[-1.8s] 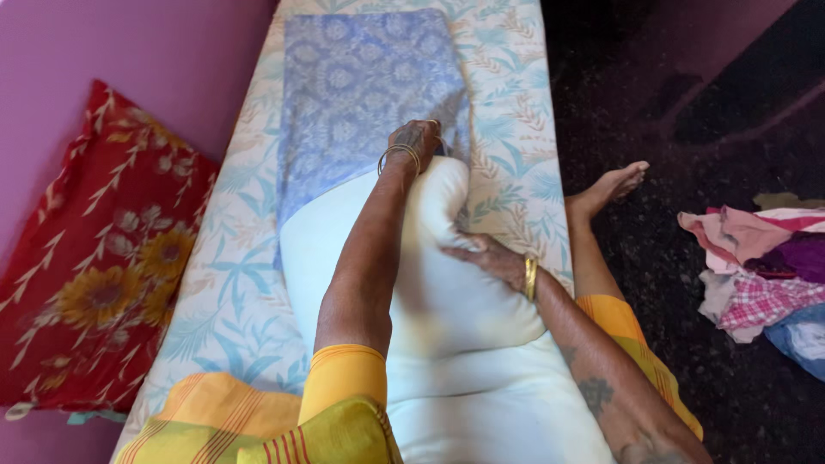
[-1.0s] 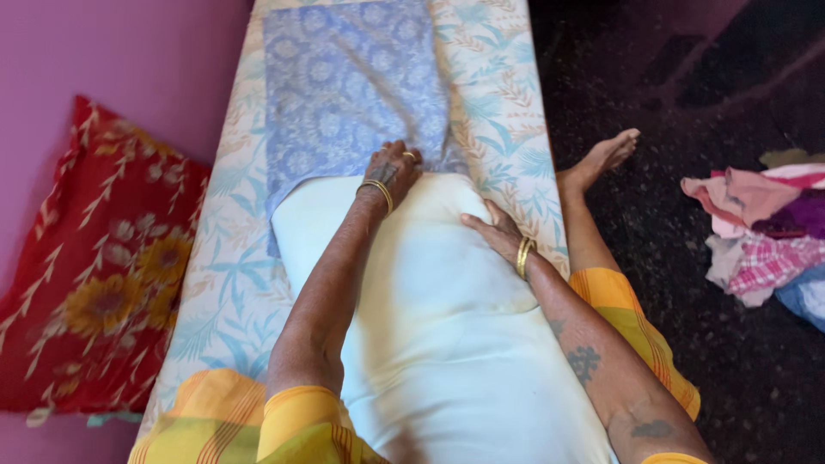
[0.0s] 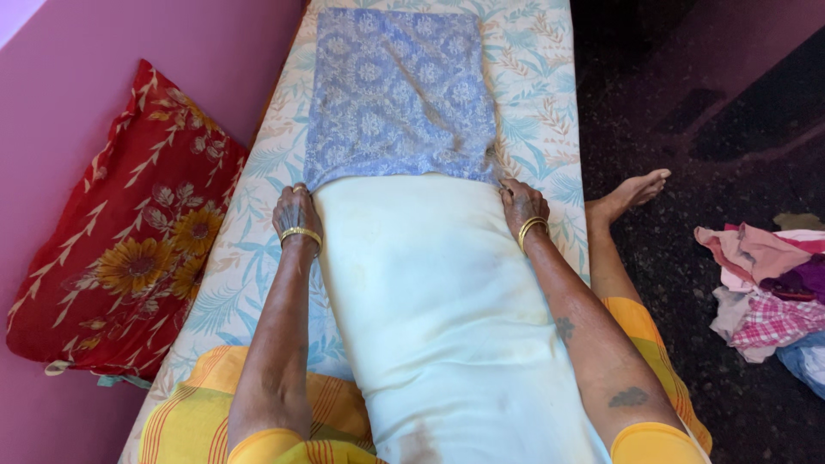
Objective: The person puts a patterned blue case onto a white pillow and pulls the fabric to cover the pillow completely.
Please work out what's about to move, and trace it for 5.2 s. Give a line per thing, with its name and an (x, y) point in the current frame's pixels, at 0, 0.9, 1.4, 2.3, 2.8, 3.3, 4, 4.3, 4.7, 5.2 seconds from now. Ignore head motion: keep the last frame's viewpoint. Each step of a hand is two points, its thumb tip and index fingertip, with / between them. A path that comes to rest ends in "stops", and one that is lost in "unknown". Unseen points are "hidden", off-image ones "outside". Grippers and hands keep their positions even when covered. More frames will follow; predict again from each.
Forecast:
white pillow: (445, 329) (462, 320) (470, 321) (450, 289) (449, 285) (440, 319) (449, 319) (435, 317) (446, 311) (470, 309)
blue patterned pillowcase: (400, 97) (405, 107) (397, 111) (383, 116) (384, 114) (379, 115) (388, 113) (386, 107) (394, 107) (425, 108)
left hand: (302, 201)/(303, 192) (310, 213)/(304, 210) (314, 220)/(315, 221) (320, 219)/(312, 220) (329, 221)/(328, 221) (332, 213)/(328, 192) (358, 209)/(362, 210) (352, 204)/(357, 206) (364, 206)/(361, 198) (457, 176)/(458, 162)
right hand: (503, 192)/(503, 182) (525, 200)/(527, 198) (529, 211)/(530, 209) (340, 325)/(349, 312) (328, 266)/(332, 261) (383, 228)/(384, 202) (400, 235)/(383, 220) (387, 208)/(376, 203) (450, 205)/(455, 180) (519, 232)/(536, 222)

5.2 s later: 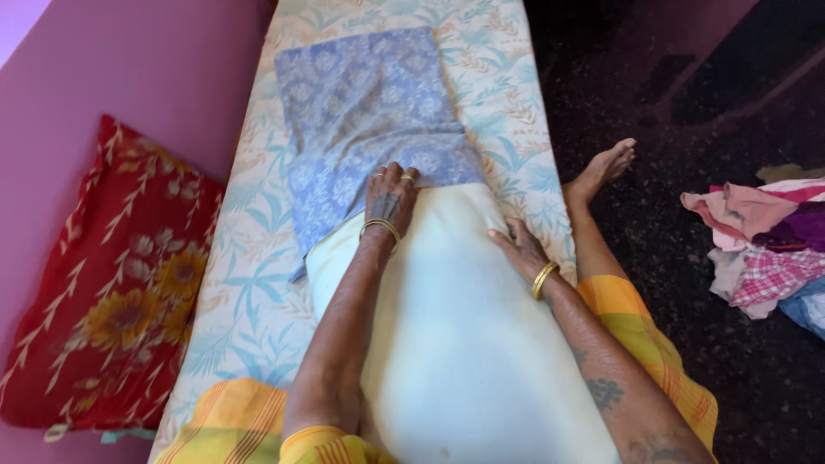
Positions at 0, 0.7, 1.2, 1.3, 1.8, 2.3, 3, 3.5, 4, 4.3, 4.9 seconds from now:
white pillow: (458, 316) (457, 318) (445, 318) (445, 316) (445, 317) (437, 322) (425, 331) (403, 352) (406, 301) (412, 297) (414, 334)
blue patterned pillowcase: (371, 129) (397, 124) (393, 127) (393, 125) (393, 126) (383, 124) (369, 136) (346, 147) (331, 139) (333, 149) (340, 144)
left hand: (417, 189)/(416, 175) (473, 191)/(473, 193) (468, 204)/(470, 192) (467, 205)/(470, 194) (457, 201)/(459, 199) (452, 202)/(455, 197) (300, 237)/(300, 234) (297, 257)/(292, 255) (284, 259)/(288, 259) (289, 264)/(293, 263) (299, 268)/(303, 270)
right hand: (491, 232)/(508, 217) (480, 217)/(486, 201) (488, 201)/(493, 196) (486, 204)/(491, 190) (494, 214)/(490, 211) (496, 224)/(492, 221) (447, 263)/(439, 239) (377, 321)/(358, 305) (334, 349)/(325, 354) (330, 329)/(323, 324) (339, 291)/(322, 290)

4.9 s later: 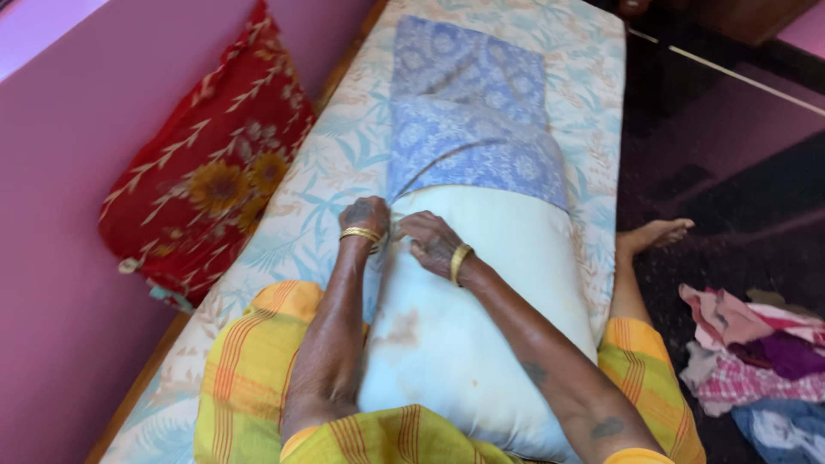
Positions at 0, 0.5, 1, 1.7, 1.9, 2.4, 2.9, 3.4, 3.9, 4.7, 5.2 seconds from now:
white pillow: (470, 309) (480, 303) (486, 297) (501, 303) (502, 301) (481, 292) (471, 299) (493, 293) (506, 291) (518, 285) (487, 279)
blue patterned pillowcase: (470, 119) (492, 119) (515, 124) (514, 121) (506, 117) (519, 117) (512, 123) (520, 121) (511, 121) (517, 123) (480, 122)
left hand: (380, 210)/(378, 214) (454, 191)/(455, 180) (468, 200)/(466, 199) (561, 213)/(573, 207) (565, 216)/(570, 215) (568, 222)/(565, 225) (542, 234)/(554, 227) (481, 187)/(492, 178) (480, 189)/(486, 181) (477, 208)/(478, 203) (379, 194)/(375, 184)
right hand: (418, 245)/(402, 237) (543, 262)/(558, 239) (552, 262)/(579, 247) (563, 264)/(578, 255) (556, 269)/(569, 266) (544, 252)/(553, 243) (546, 250)/(556, 247) (533, 273)/(552, 249) (474, 443)/(428, 370) (457, 383)/(442, 327) (438, 375)/(422, 325)

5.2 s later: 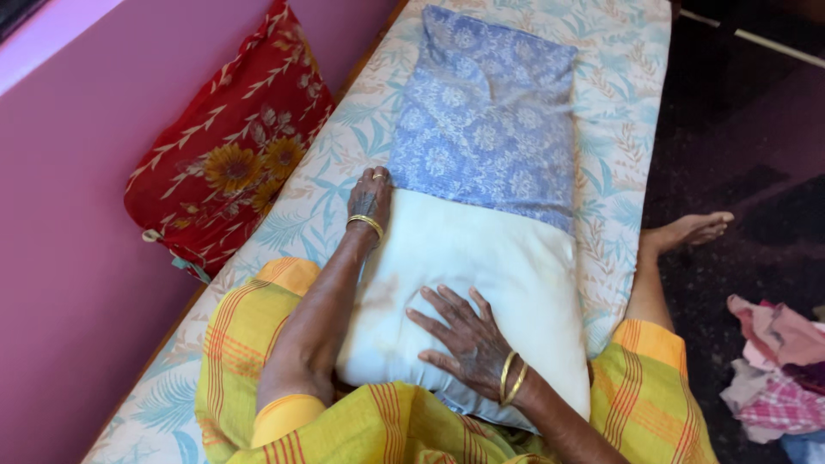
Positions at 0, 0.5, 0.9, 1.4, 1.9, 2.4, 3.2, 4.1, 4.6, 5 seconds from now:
white pillow: (477, 271) (483, 269) (478, 270) (489, 273) (469, 276) (471, 273) (484, 276) (488, 287) (477, 294) (478, 282)
blue patterned pillowcase: (487, 119) (483, 118) (477, 130) (483, 126) (487, 121) (499, 118) (515, 120) (528, 121) (526, 126) (522, 119)
left hand: (387, 187)/(384, 178) (380, 182)/(384, 181) (382, 193)/(383, 191) (390, 206)/(396, 207) (394, 199)/(393, 196) (403, 187)/(398, 183) (436, 194)/(434, 192) (570, 214)/(573, 212) (556, 238)/(564, 237) (510, 202)/(521, 196)
right hand: (423, 359)/(411, 312) (394, 260)/(377, 242) (386, 271)/(382, 270) (401, 252)/(388, 255) (543, 214)/(540, 203) (559, 221)/(559, 206) (572, 245)/(576, 233) (558, 244)/(572, 231) (546, 244)/(553, 228) (533, 253)/(540, 229)

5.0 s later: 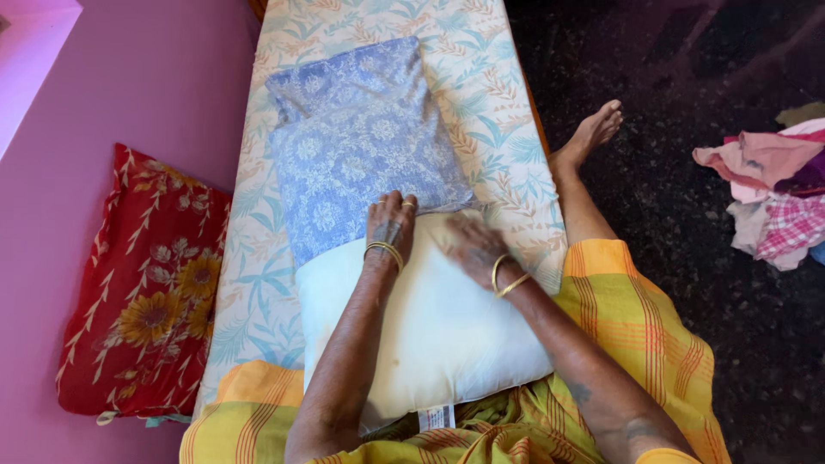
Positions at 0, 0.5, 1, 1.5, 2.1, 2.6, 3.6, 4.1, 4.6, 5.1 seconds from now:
white pillow: (419, 303) (419, 305) (422, 308) (411, 314) (429, 310) (434, 312) (410, 306) (423, 298) (407, 302) (402, 304)
blue patterned pillowcase: (365, 144) (363, 152) (361, 155) (345, 166) (324, 167) (327, 165) (319, 165) (318, 165) (319, 160) (328, 163)
left hand: (403, 218)/(410, 206) (412, 228)/(417, 219) (402, 244)/(410, 228) (348, 266)/(355, 254) (351, 260)/(357, 249) (353, 259)/(361, 247) (303, 268)/(299, 253) (312, 276)/(313, 260) (313, 281)/(308, 267) (307, 289)/(296, 273)
right hand: (451, 248)/(446, 223) (419, 248)/(419, 241) (417, 233)/(415, 227) (388, 248)/(386, 238) (400, 226)/(404, 217) (393, 215)/(398, 205) (357, 239)/(364, 227) (363, 226)/(370, 218) (341, 223)/(348, 207) (320, 266)/(331, 250)

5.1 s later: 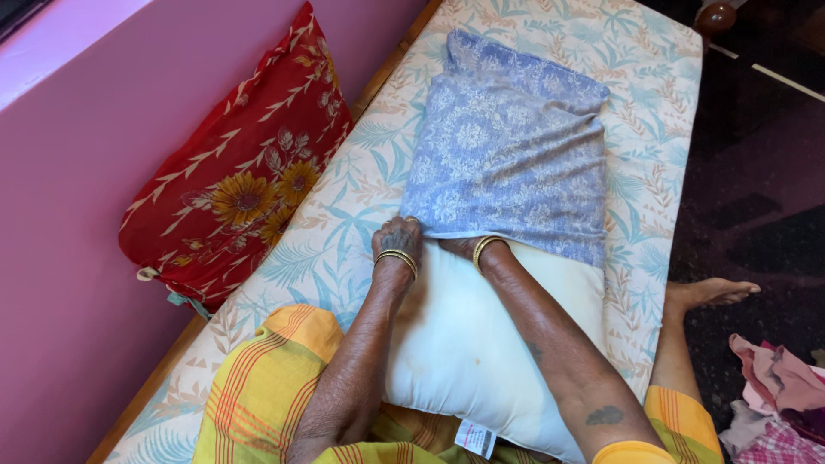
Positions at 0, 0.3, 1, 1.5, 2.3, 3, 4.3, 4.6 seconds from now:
white pillow: (477, 316) (476, 317) (472, 314) (468, 313) (506, 332) (469, 278) stops
blue patterned pillowcase: (513, 152) (516, 147) (516, 147) (519, 159) (536, 157) (535, 153) (542, 153) (535, 146)
left hand: (408, 248)/(406, 226) (409, 249)/(409, 231) (408, 257)/(412, 253) (413, 255)/(415, 244) (562, 280)/(565, 251) (579, 284)/(569, 239) (578, 256)/(568, 225) (578, 289)/(560, 248)
right hand: (425, 232)/(437, 223) (424, 223)/(431, 212) (440, 208)/(451, 188) (522, 228)/(537, 207) (581, 261)/(589, 256) (596, 275)/(597, 273) (577, 281)/(587, 278) (577, 282)/(579, 281)

